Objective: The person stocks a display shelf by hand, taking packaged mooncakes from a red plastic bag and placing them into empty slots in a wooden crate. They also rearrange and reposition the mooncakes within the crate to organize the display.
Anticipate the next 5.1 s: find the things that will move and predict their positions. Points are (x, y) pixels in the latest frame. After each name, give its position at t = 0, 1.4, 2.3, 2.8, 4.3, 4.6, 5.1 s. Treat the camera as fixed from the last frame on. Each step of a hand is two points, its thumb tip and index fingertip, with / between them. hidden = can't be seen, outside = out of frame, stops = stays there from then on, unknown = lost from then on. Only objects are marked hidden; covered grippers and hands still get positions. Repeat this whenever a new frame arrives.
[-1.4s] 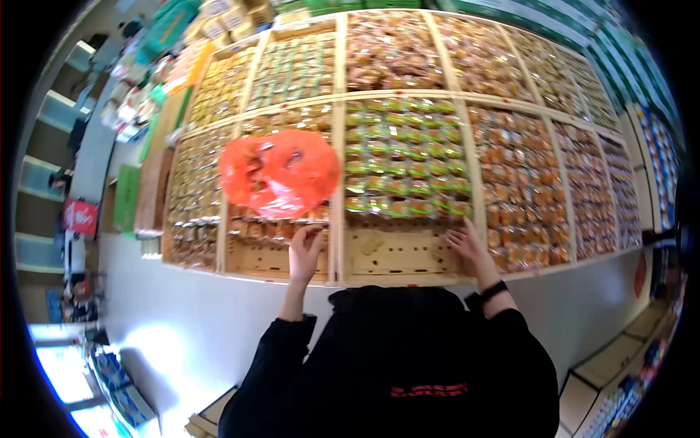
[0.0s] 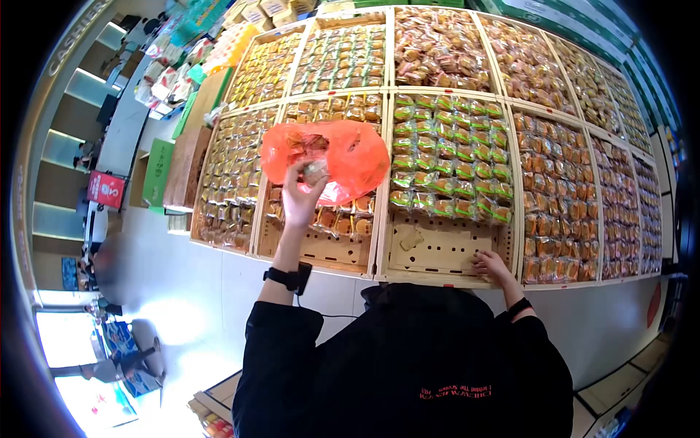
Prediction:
green-label wrapped mooncake: (315, 172) (428, 237) (423, 244) (411, 233) (400, 225) stops
green-label wrapped mooncake: hidden hidden hidden hidden (308, 162) (330, 192) (384, 224)
left hand: (325, 176)/(311, 162) (426, 238)/(426, 226) (418, 249)/(412, 236) (391, 266)/(384, 250) (320, 168)/(295, 150) (345, 202)/(321, 169) (392, 241)/(370, 202)
right hand: (478, 250)/(474, 252) (479, 265)/(481, 263) (431, 231)/(432, 233) (419, 226)/(417, 225) (473, 256)/(474, 256) (428, 215)/(424, 214) (403, 214)/(394, 215)

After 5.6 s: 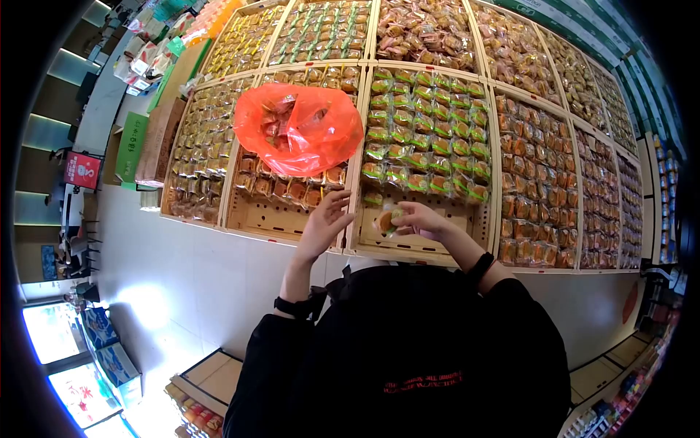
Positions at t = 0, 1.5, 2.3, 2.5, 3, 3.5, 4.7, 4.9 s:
green-label wrapped mooncake: (386, 221) (394, 202) stops
green-label wrapped mooncake: hidden hidden (316, 186) (354, 198) (404, 213) (411, 208) hidden hidden
left hand: (352, 214)/(348, 191) (290, 127)/(288, 112) (308, 190)/(308, 167) (346, 206)/(346, 178) (397, 211)/(392, 204) (398, 217)/(383, 193) (453, 192)/(461, 173) (453, 193)/(460, 176)
right hand: (393, 216)/(388, 211) (410, 208)/(414, 225) (393, 193)/(392, 201) (371, 188)/(366, 196) (404, 221)/(408, 211) (415, 204)/(416, 207) (474, 196)/(481, 174) (471, 198)/(479, 174)

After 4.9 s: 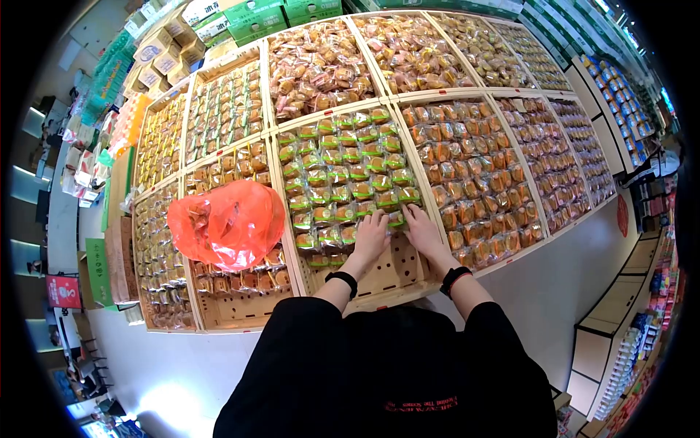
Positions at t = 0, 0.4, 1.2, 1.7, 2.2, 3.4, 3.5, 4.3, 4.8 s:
green-label wrapped mooncake: hidden hidden hidden hidden hidden (275, 306) (286, 314) (368, 272) (384, 271)
left hand: (387, 232)/(387, 214) (386, 230)/(385, 213) (260, 273)/(257, 268) (208, 221)/(195, 213) (214, 224)/(200, 222) (266, 319)/(262, 318) (276, 324)/(267, 331) (357, 291)/(352, 286) (377, 272)/(375, 268)
right hand: (408, 228)/(406, 203) (409, 227)/(404, 204) (402, 210)/(398, 192) (418, 215)/(422, 199) (421, 254)/(426, 235) (412, 234)/(411, 215) stops

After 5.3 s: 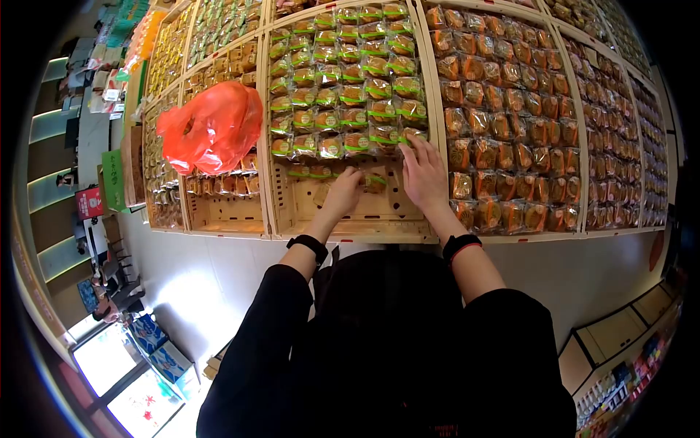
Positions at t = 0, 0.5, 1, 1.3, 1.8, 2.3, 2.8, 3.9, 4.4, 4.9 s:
green-label wrapped mooncake: (374, 182) (388, 184) (379, 173) (372, 171) stops
green-label wrapped mooncake: hidden hidden hidden hidden hidden hidden hidden (239, 171) (388, 172) (397, 175)
left hand: (358, 184)/(361, 178) (381, 199)/(393, 189) (391, 193)/(394, 176) (383, 196)/(391, 185) (369, 185)/(378, 177) (170, 168)/(157, 158) (205, 143)/(204, 131) (232, 177)/(236, 167) (401, 173)/(395, 170) (400, 200)/(410, 186)

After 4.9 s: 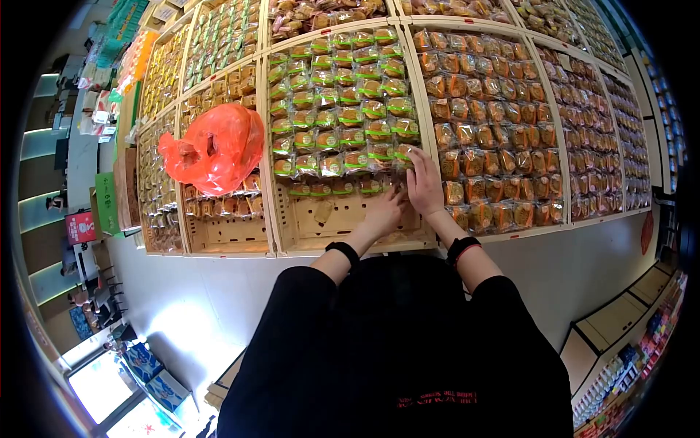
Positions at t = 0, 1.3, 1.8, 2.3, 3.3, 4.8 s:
green-label wrapped mooncake: hidden hidden (199, 212) (318, 230) (368, 219) (408, 183)
left hand: (398, 212)/(407, 198) (211, 138)/(218, 131) (189, 210)/(191, 207) (302, 213)/(319, 210) (368, 221)/(362, 210) (401, 193)/(407, 183)
right hand: (411, 168)/(410, 150) (401, 169)/(399, 148) (401, 170)/(399, 150) (336, 234)/(319, 207) (422, 184)/(423, 165) (423, 188)/(420, 167)

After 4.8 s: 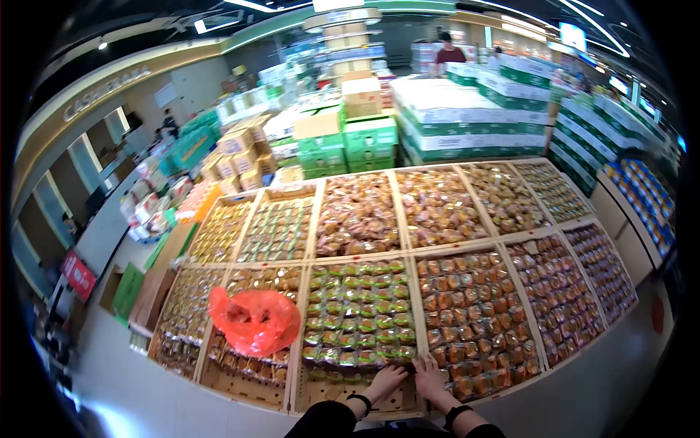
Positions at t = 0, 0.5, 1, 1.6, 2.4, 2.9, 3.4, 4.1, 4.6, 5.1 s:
left hand: (400, 379)/(405, 372) (399, 381)/(404, 370) (398, 377)/(398, 372) (405, 397)/(408, 389) (382, 383)/(383, 372) (392, 382)/(393, 367) (379, 378)/(382, 364) (356, 393)/(355, 375) (344, 389)/(338, 371) (277, 350)/(281, 347)

